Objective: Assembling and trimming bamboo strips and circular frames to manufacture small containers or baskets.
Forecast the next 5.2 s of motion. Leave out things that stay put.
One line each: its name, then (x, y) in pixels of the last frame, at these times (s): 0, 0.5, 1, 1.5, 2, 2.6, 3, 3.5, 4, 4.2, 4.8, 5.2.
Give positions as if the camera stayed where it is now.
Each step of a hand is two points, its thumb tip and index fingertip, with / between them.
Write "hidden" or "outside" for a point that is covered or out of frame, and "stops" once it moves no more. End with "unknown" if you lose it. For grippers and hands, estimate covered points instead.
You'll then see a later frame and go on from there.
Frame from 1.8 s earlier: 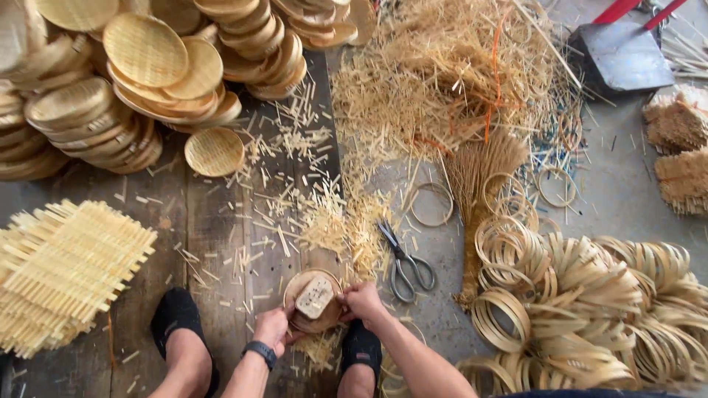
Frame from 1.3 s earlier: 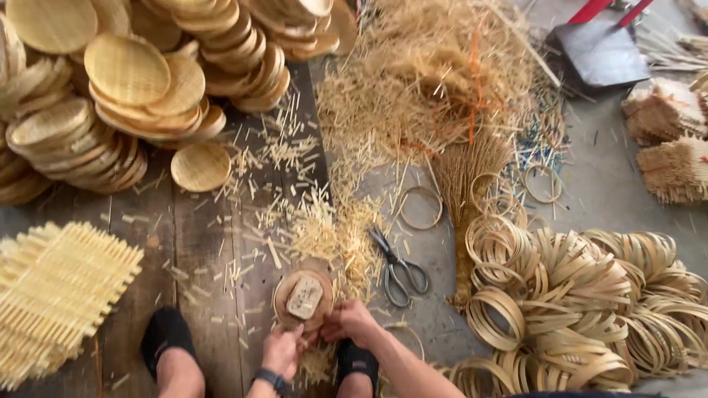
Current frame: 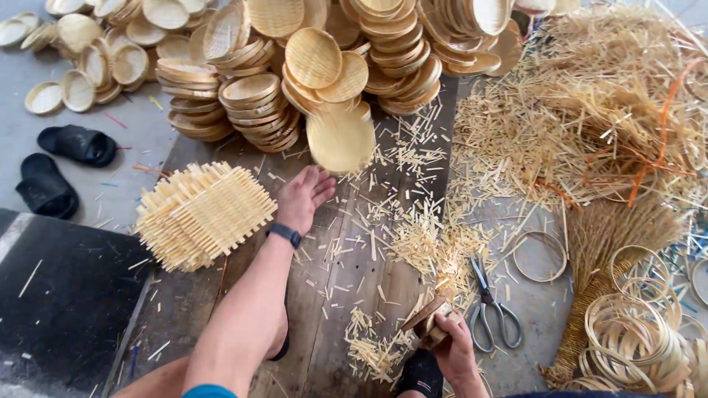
round wooden mold with block handle: (427, 321) (395, 302) (382, 276) (382, 276) (382, 276) (382, 276) (382, 276) (382, 276) hidden hidden hidden hidden
square woven bamboo mat: (221, 212) (221, 212) (223, 196) (224, 195) (217, 185) (221, 190) (175, 97) (196, 109) (390, 282) (386, 287) (388, 274) (389, 272)
left hand: (315, 179)/(320, 174) (381, 287)/(379, 282) (242, 226)/(224, 195) (235, 227)/(215, 194) (220, 218)/(215, 193) (187, 195)/(192, 181) (172, 135)/(177, 128) (176, 139)/(170, 123) (372, 330)/(388, 309) (359, 286)/(350, 272) (374, 299)/(371, 292) (377, 304)/(373, 301)
right hand: (442, 321)/(439, 311) (432, 300)/(421, 297) (405, 297)/(399, 298) (408, 293)/(401, 297) (407, 296)/(400, 301) (411, 296)/(403, 298) (419, 299)/(410, 300) (428, 304)/(418, 304) (412, 299)/(414, 295) (411, 300)/(412, 297) (410, 291)/(415, 291) (428, 290)/(432, 287)

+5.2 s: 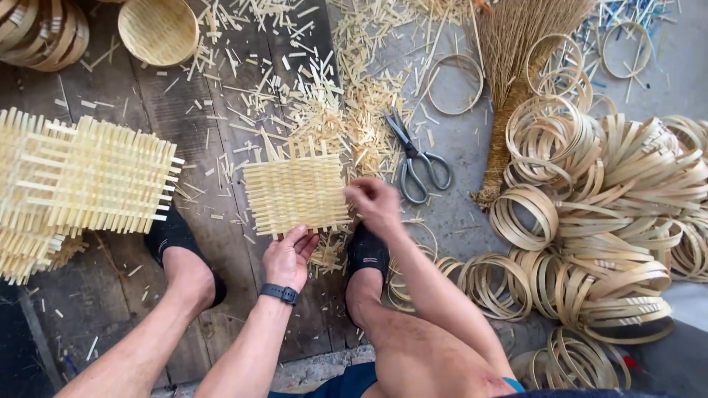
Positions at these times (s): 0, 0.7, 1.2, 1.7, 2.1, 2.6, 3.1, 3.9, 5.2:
square woven bamboo mat: (295, 193) (252, 265) stops
thin bamboo ring: hidden (362, 294) (353, 299) (350, 197) (310, 222) (293, 204) (312, 191) (319, 181) (320, 187)
left hand: (301, 229)/(296, 227) (332, 192)/(344, 236) (308, 203)/(324, 251) (263, 179)/(283, 201) (242, 186)/(248, 212) (251, 184)/(256, 182) (285, 190)/(281, 180) (293, 183)/(286, 179) (308, 154)/(310, 150)
right hand: (347, 191)/(351, 185) (348, 242)/(339, 233) (328, 248)/(323, 236) (372, 112)/(374, 140) (323, 139)/(353, 175) (326, 180)/(325, 179) (338, 182)/(344, 175) (345, 176)/(351, 170) (316, 209)/(314, 224)

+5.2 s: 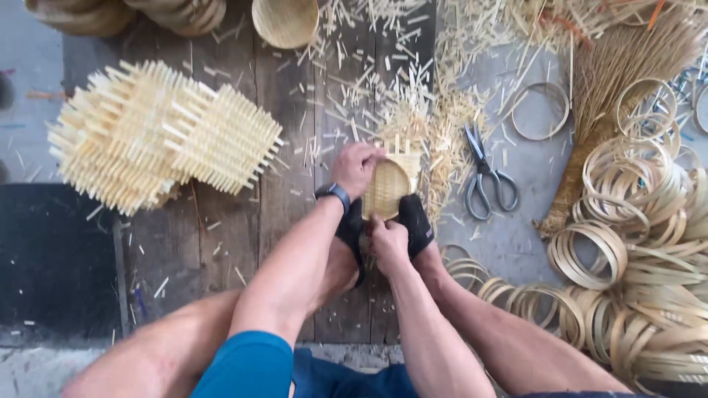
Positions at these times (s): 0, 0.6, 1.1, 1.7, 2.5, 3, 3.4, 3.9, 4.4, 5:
thin bamboo ring: (384, 190) (386, 193) (380, 196) (394, 180) (386, 183) (384, 191) (389, 193) (382, 194) (385, 192) (387, 197)
large metal scissors: (485, 174) (485, 174) (485, 174) (485, 174) (471, 197) (426, 201) (430, 199) (433, 203) stops
left hand: (379, 155)/(383, 151) (384, 157)/(382, 156) (380, 159)/(374, 159) (385, 194)/(388, 196) (391, 207)/(380, 162) (394, 211)/(377, 167) (392, 210)/(380, 167) (386, 209)/(399, 172) (402, 207)/(377, 171) (398, 214)/(389, 173)
right hand: (373, 211)/(369, 226) (372, 224)/(372, 228) (405, 183)/(408, 187) (564, 199)/(576, 192) (470, 222)/(477, 213) (437, 222)/(456, 205) (439, 215)/(458, 200) (449, 212)/(460, 203) stops

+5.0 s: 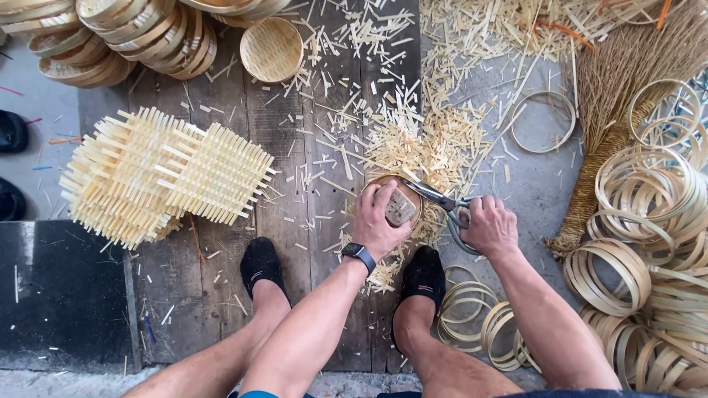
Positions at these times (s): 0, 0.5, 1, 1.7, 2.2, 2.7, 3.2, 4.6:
round wooden mold with block handle: (397, 206) (393, 204) (390, 205) (395, 212) (393, 213) (393, 212) (395, 214) (389, 234)
thin bamboo ring: (393, 203) (390, 203) (388, 204) (391, 209) (390, 211) (390, 208) (391, 212) (393, 222)
large metal scissors: (448, 206) (452, 209) (447, 206) (436, 206) (440, 210) (443, 212) (440, 208) (491, 192)
left hand: (405, 220)/(393, 179) (406, 224)/(399, 180) (410, 224)/(379, 181) (395, 229)/(400, 194) (388, 230)/(406, 204) (403, 230)/(408, 205) (396, 234)/(409, 217) (401, 201)/(399, 198)
right hand: (462, 214)/(477, 207) (463, 216)/(480, 212) (462, 214)/(474, 209) (444, 220)/(467, 206) (453, 220)/(470, 209) (447, 229)/(472, 218) (454, 220)/(472, 209) (413, 220)/(417, 219)

